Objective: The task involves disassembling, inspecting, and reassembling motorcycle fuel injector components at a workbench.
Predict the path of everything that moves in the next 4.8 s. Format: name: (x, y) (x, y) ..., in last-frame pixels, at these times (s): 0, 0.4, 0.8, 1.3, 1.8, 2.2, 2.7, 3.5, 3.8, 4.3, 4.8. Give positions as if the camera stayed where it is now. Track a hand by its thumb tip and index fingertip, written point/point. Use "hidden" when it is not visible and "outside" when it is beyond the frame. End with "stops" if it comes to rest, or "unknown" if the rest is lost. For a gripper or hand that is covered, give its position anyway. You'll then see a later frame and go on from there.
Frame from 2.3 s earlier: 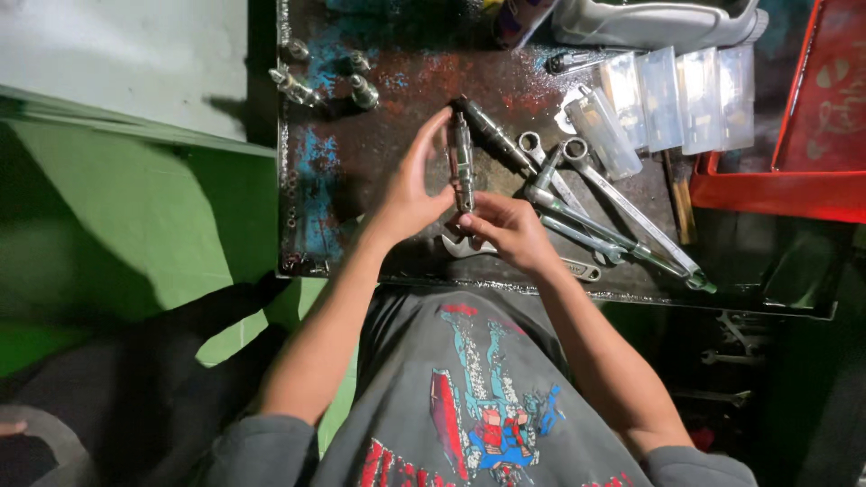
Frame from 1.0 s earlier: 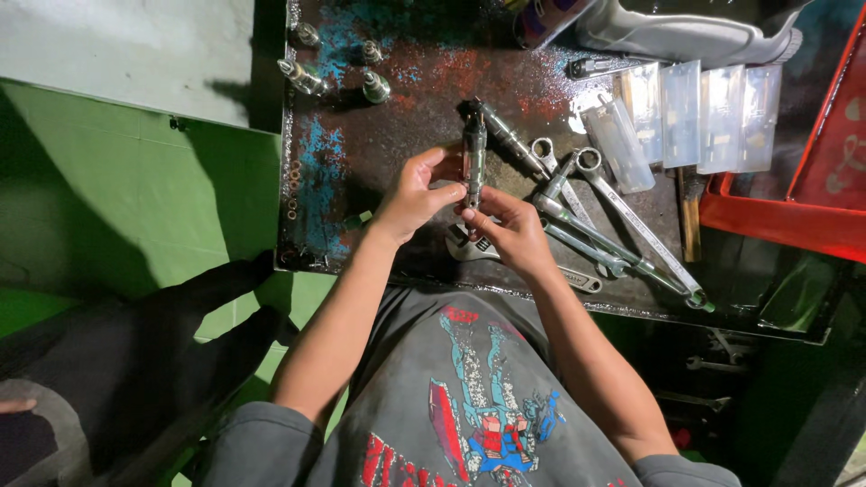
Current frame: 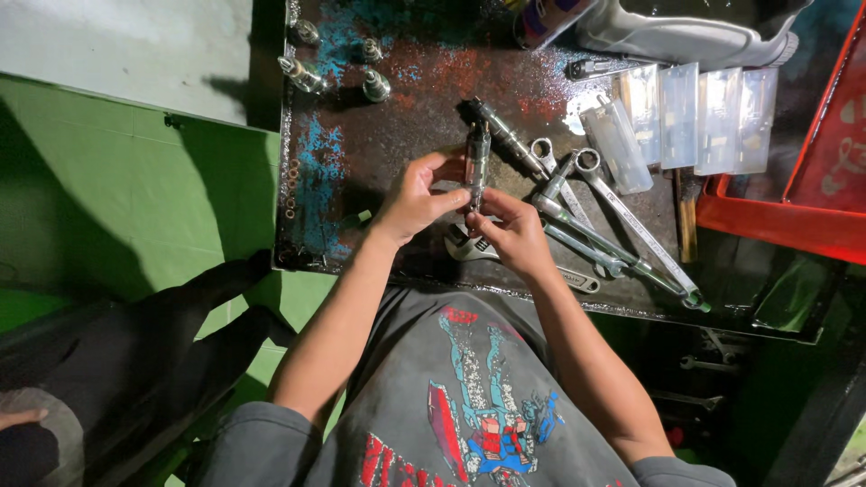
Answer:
steel fuel injector with black head: (478, 165) (456, 144) (485, 105) (488, 108) (482, 119) stops
steel fuel injector with black head: (510, 141) (502, 132) (510, 107) (512, 110) (512, 116) (513, 112) (515, 119) stops
thick steel injector body: (375, 85) (375, 85) (375, 85) (375, 85) (375, 85) (375, 85) (379, 99) (401, 140) stops
slim steel injector body with open end: (371, 50) (371, 50) (371, 50) (371, 50) (371, 50) (371, 50) (371, 50) (445, 171) stops
left hand: (482, 198)/(476, 164) (470, 155)/(453, 136) (497, 118)/(474, 87) (491, 126)/(472, 92) (396, 132)/(403, 118) (383, 114)/(392, 117) (386, 106)/(374, 80) (412, 142)/(396, 125) (417, 150)/(392, 122) (449, 176)/(447, 163) (442, 171)/(442, 159)
right hand: (470, 216)/(470, 194) (499, 171)/(511, 144) (496, 139)/(516, 124) (492, 139)/(516, 114) (493, 143)/(522, 109) (500, 139)/(521, 108) (392, 88)/(396, 58) (437, 185)/(447, 163) (446, 184)/(454, 159) (456, 177)/(459, 162) (449, 175)/(453, 165)

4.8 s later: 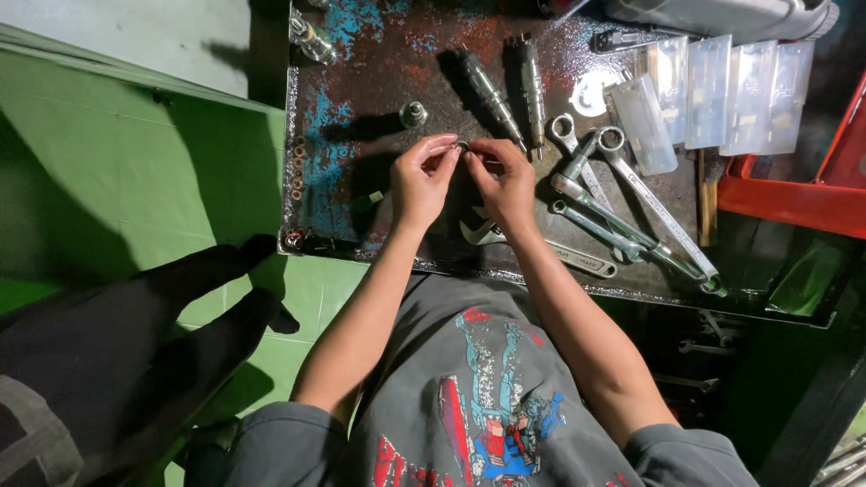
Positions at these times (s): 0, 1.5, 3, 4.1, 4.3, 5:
left hand: (458, 151)/(458, 137) (455, 152)/(447, 143) (416, 233)/(417, 231) (465, 152)/(465, 142) (463, 153)/(463, 143) (494, 184)/(496, 171)
right hand: (465, 155)/(469, 144) (506, 176)/(506, 175) (478, 274)/(471, 267) (493, 194)/(497, 188) (493, 191)/(497, 185) (500, 172)/(504, 163)

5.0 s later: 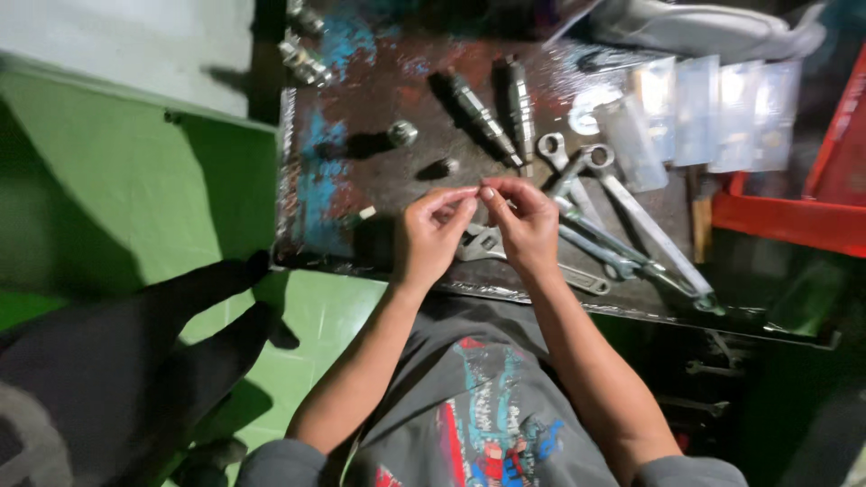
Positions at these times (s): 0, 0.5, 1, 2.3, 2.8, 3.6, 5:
left hand: (476, 202)/(477, 189) (448, 240)/(449, 230) (437, 187)/(438, 172) (454, 179)/(450, 158) (453, 177)/(450, 159) (453, 181)/(448, 158) (449, 175)/(450, 161)
right hand: (482, 190)/(486, 181) (682, 7)/outside outside (460, 172)/(464, 164) (449, 171)/(452, 161) (456, 176)/(462, 159) (457, 167)/(454, 163)

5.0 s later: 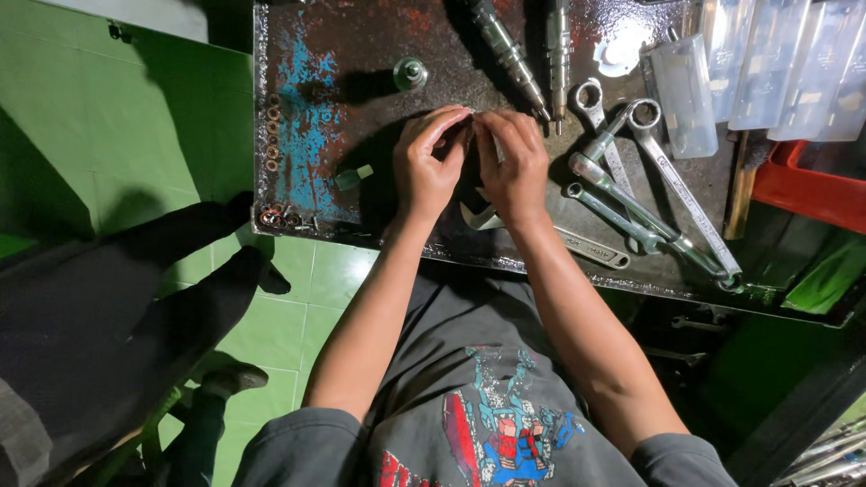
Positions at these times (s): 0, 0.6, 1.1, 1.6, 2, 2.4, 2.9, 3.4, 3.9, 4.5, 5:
small clear greenish vial: (346, 179) (346, 179) (346, 179) (346, 179) (346, 179) (350, 183) (443, 189) (456, 195) (454, 187) (475, 180) (590, 239)
small white vial cap: (364, 172) (364, 172) (364, 172) (364, 172) (364, 172) (365, 173) (457, 179) (446, 184) (436, 189) (375, 180) (367, 198)
left hand: (467, 130)/(471, 114) (470, 128)/(471, 112) (470, 126)/(470, 114) (468, 126)/(472, 115) (470, 127)/(471, 114) (361, 195)/(356, 166) (468, 204)/(455, 181) (457, 175)/(438, 188) (427, 155)/(425, 209) (397, 178)/(379, 162) (481, 108)/(632, 108)
right hand: (479, 123)/(477, 118) (488, 127)/(486, 120) (480, 125)/(482, 116) (478, 126)/(480, 121) (480, 127)/(485, 114) (475, 204)/(481, 182) (473, 164)/(454, 185) (461, 176)/(463, 171) (454, 176)/(461, 167) (485, 172)/(491, 160) (571, 243)/(593, 238)

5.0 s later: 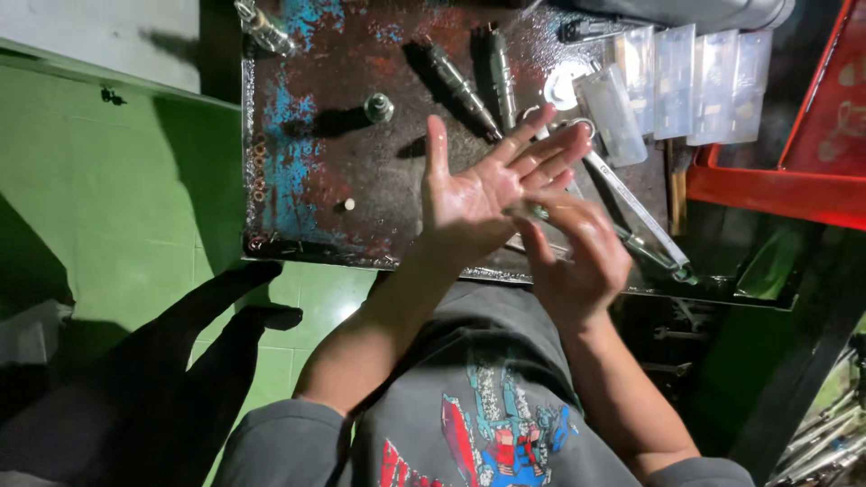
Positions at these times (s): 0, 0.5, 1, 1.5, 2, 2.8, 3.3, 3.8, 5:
small clear greenish vial: (530, 210) (555, 197) (512, 196) (500, 197) (503, 192) (504, 197) (505, 200) (518, 207) (475, 215)
left hand: (430, 111)/(555, 109) (436, 101)/(566, 99) (404, 111)/(543, 87) (418, 115)/(549, 90) (410, 119)/(543, 88) (412, 118)/(551, 86) (427, 129)/(556, 100) (436, 128)/(566, 110) (387, 145)/(520, 111)
right hand: (518, 217)/(534, 210) (557, 206)/(589, 187) (520, 204)/(534, 195) (501, 211)/(515, 211) (505, 206)/(524, 206) (514, 207)/(520, 204) (510, 211)/(503, 188) (521, 222)/(512, 203) (479, 230)/(480, 202)

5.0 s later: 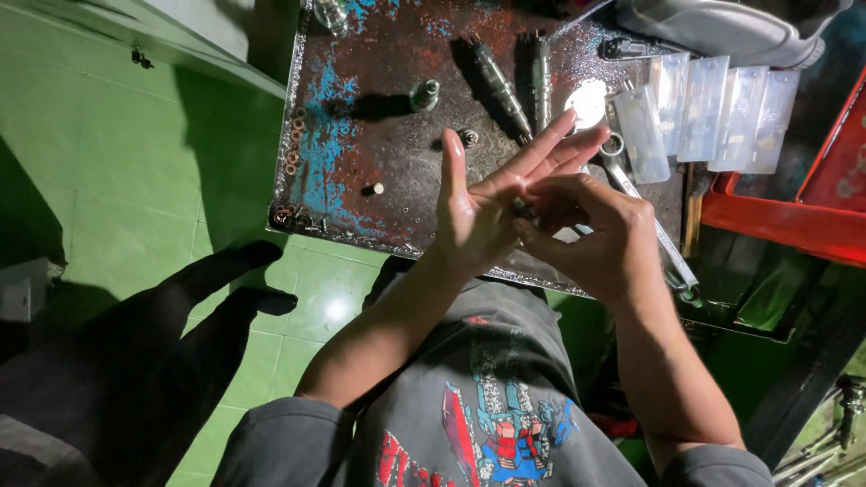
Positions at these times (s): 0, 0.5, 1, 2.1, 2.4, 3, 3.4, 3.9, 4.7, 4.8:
small clear greenish vial: (525, 208) (527, 202) (531, 207) (421, 191) (478, 182) (517, 200) (541, 222) (538, 218) (514, 213) (509, 208)
left hand: (444, 132)/(575, 115) (447, 129)/(567, 103) (460, 127)/(582, 117) (233, 188)/(339, 120) (218, 188)/(308, 113) (329, 142)/(439, 106) (374, 135)/(488, 115) (379, 144)/(499, 109) (336, 151)/(443, 116) (351, 158)/(447, 134)
right hand: (523, 225)/(528, 198) (520, 217)/(517, 186) (538, 222)/(528, 199) (426, 208)/(427, 175) (478, 198)/(493, 159) (522, 230)/(565, 196) (539, 248)/(596, 207) (537, 242)/(584, 205) (513, 239)/(553, 205) (506, 232)/(539, 200)

